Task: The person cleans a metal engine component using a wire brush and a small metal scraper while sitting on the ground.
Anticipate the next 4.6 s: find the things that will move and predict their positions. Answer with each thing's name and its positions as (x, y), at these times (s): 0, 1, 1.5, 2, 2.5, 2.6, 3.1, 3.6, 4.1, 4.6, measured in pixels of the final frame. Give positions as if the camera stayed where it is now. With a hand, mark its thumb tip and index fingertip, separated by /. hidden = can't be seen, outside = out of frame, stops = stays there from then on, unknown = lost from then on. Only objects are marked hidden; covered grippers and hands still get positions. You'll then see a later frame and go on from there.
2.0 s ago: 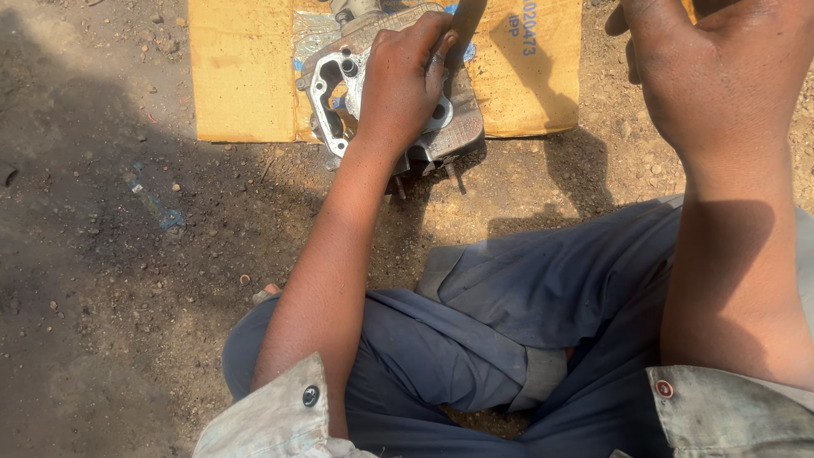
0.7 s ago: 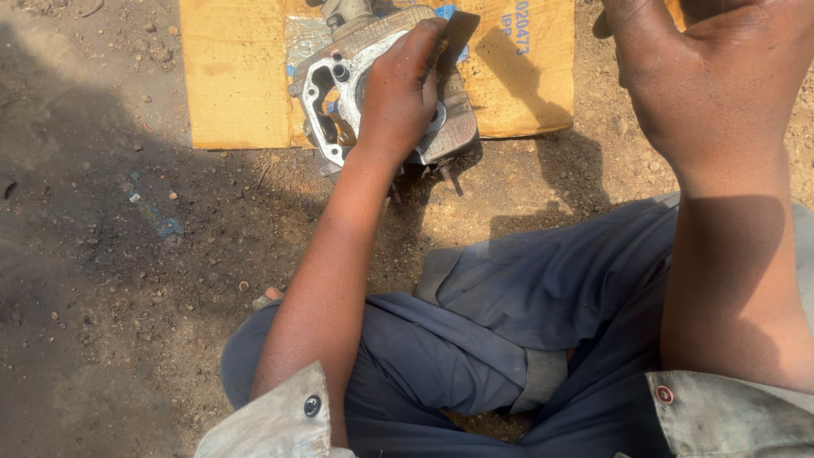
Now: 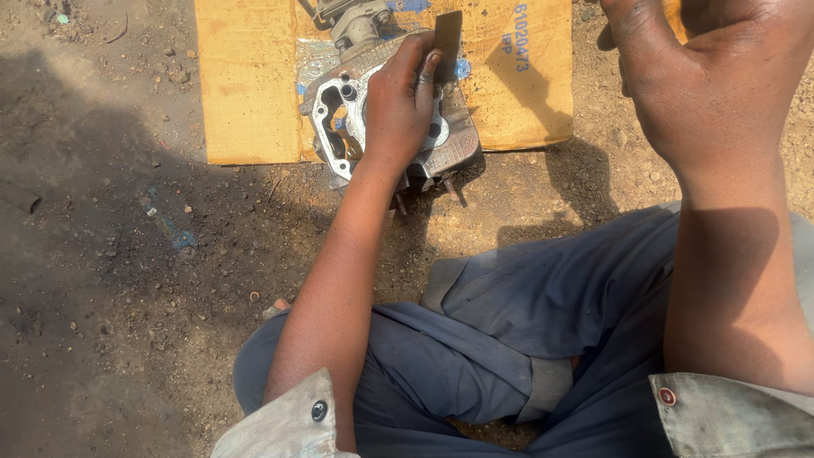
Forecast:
wooden-handled wire brush: (674, 18) (498, 26) (500, 39) (468, 52) outside outside outside (612, 8) (521, 31) outside
flat metal scraper blade: (446, 41) (448, 50) (456, 56) (449, 68) (449, 54) (438, 47) (440, 40) (462, 29) (448, 27) (454, 35)
left hand: (437, 57)/(438, 40) (431, 71)/(438, 38) (439, 74)/(442, 44) (428, 84)/(436, 45) (440, 65)/(440, 58) (432, 56)/(430, 46) (432, 59)/(433, 35) (442, 47)/(444, 32) (426, 53)/(427, 44) (432, 54)/(431, 48)
right hand: (632, 15)/outside (524, 107)/(529, 31) (523, 121)/(525, 41) (509, 135)/(513, 57) (613, 69)/outside (614, 72)/outside (620, 50)/outside (591, 42)/outside (549, 86)/(556, 17) (586, 43)/outside

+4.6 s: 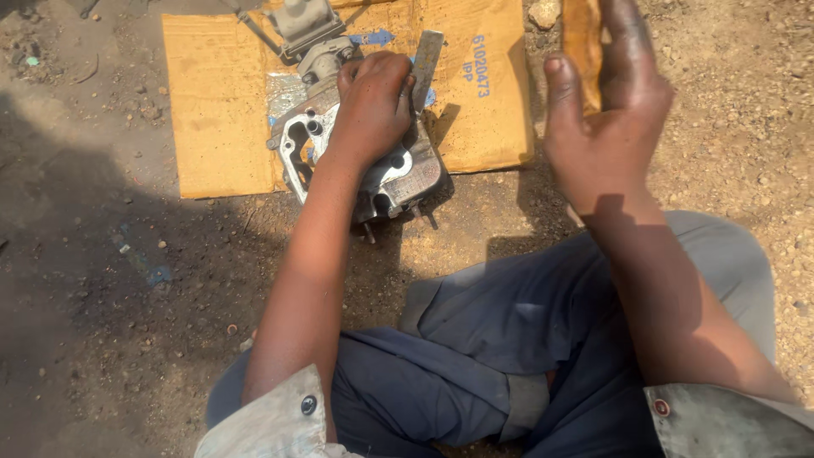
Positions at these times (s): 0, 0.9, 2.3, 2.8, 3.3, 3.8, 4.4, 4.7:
wooden-handled wire brush: (580, 28) (552, 17) (553, 21) (532, 27) (570, 21) (486, 53) (495, 34) (465, 59)
flat metal scraper blade: (425, 66) (423, 74) (424, 79) (427, 74) (426, 80) (420, 85) (422, 86) (416, 93)
metal engine cylinder head: (357, 145) (353, 150) (349, 149) (352, 146) (352, 152) (348, 148) (349, 147) (342, 155)
left hand: (405, 84)/(404, 79) (401, 94)/(401, 86) (399, 97)/(404, 86) (398, 99)/(406, 84) (399, 103)/(404, 89) (395, 104)/(395, 93) (392, 108)/(399, 97) (393, 107)/(392, 102)
right hand: (538, 76)/outside (518, 95)/(533, 31) (543, 77)/(558, 20) (545, 95)/(546, 43) (557, 70)/(575, 21) (535, 93)/(527, 64) (538, 86)/(523, 70) (528, 95)/(523, 75)

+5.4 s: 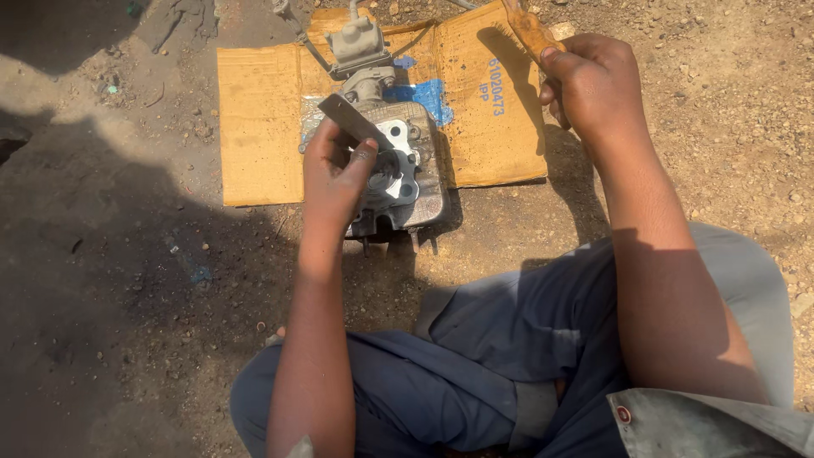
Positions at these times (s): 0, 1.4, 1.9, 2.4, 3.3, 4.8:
wooden-handled wire brush: (524, 23) (540, 47) (528, 64) (526, 72) (507, 88) (447, 109)
flat metal scraper blade: (354, 122) hidden (399, 120) (411, 115) (398, 113) (412, 109)
left hand: (368, 140)/(364, 130) (401, 144)/(407, 137) (401, 137)/(408, 114) (407, 129)/(397, 105) (407, 117)/(398, 135) (417, 125)/(405, 130)
right hand: (550, 51)/(542, 72) (525, 60)/(526, 20) (524, 98)/(513, 57) (514, 98)/(506, 64) (491, 107)/(488, 71) (474, 145)/(461, 90)

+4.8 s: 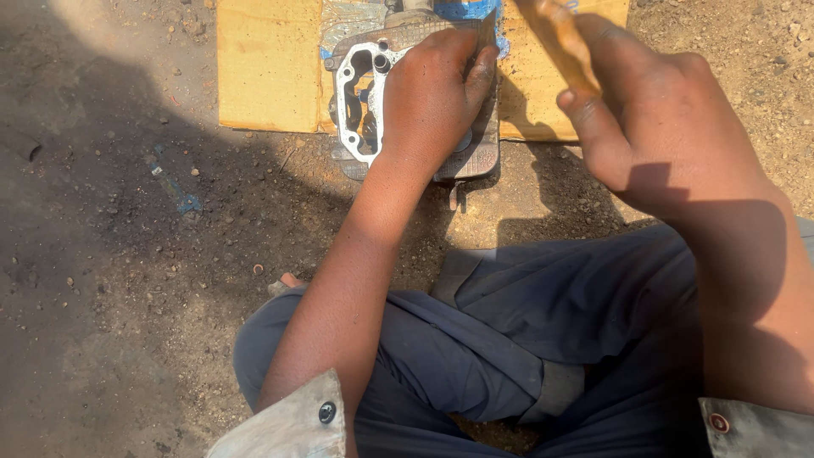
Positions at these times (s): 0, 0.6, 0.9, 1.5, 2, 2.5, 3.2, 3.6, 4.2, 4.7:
wooden-handled wire brush: (557, 36) (661, 20) (633, 25) (608, 39) (512, 55) (612, 22) (589, 24) (614, 42) (530, 51) (506, 59)
flat metal scraper blade: (486, 33) (441, 19) (458, 43) (472, 46) (479, 62) (462, 35) (454, 40) (454, 60) (474, 59) (477, 61)
left hand: (488, 55)/(470, 60) (464, 41)/(434, 63) (473, 58)/(448, 75) (483, 67)/(459, 75) (487, 70)/(461, 78) (476, 53)/(450, 63) (471, 48)/(453, 68) (474, 68)/(457, 85) (480, 66)/(462, 91) (485, 70)/(466, 91)
right hand: (580, 91)/(585, 9) (651, 51)/outside (646, 65)/outside (607, 75)/(616, 1) (581, 111)/(574, 36) (629, 74)/(642, 17) (621, 87)/(633, 27) (613, 97)/(646, 1) (575, 113)/(573, 24) (556, 115)/(553, 35)

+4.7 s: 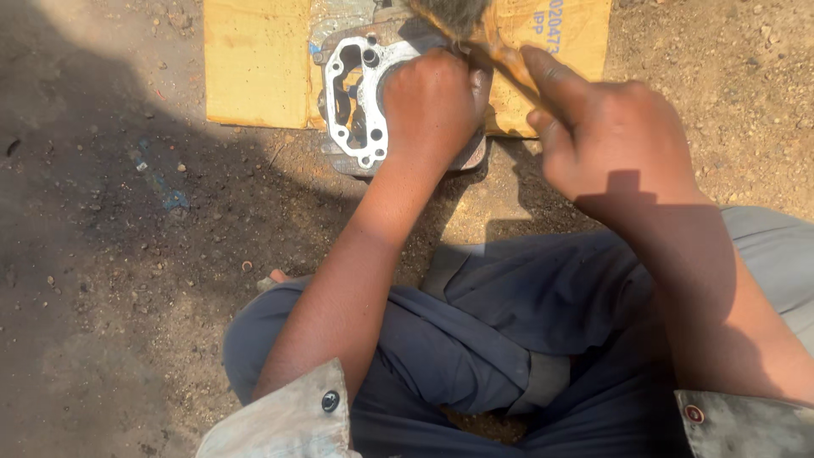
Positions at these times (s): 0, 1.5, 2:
wooden-handled wire brush: (499, 53) (553, 2) (542, 16)
flat metal scraper blade: (468, 57) (428, 39) (433, 40)
left hand: (476, 66)/(457, 86) (434, 27)/(419, 70) (450, 50)/(429, 23)
right hand: (547, 109)/(544, 30) (581, 49)/(586, 1) (570, 57)/(577, 9)

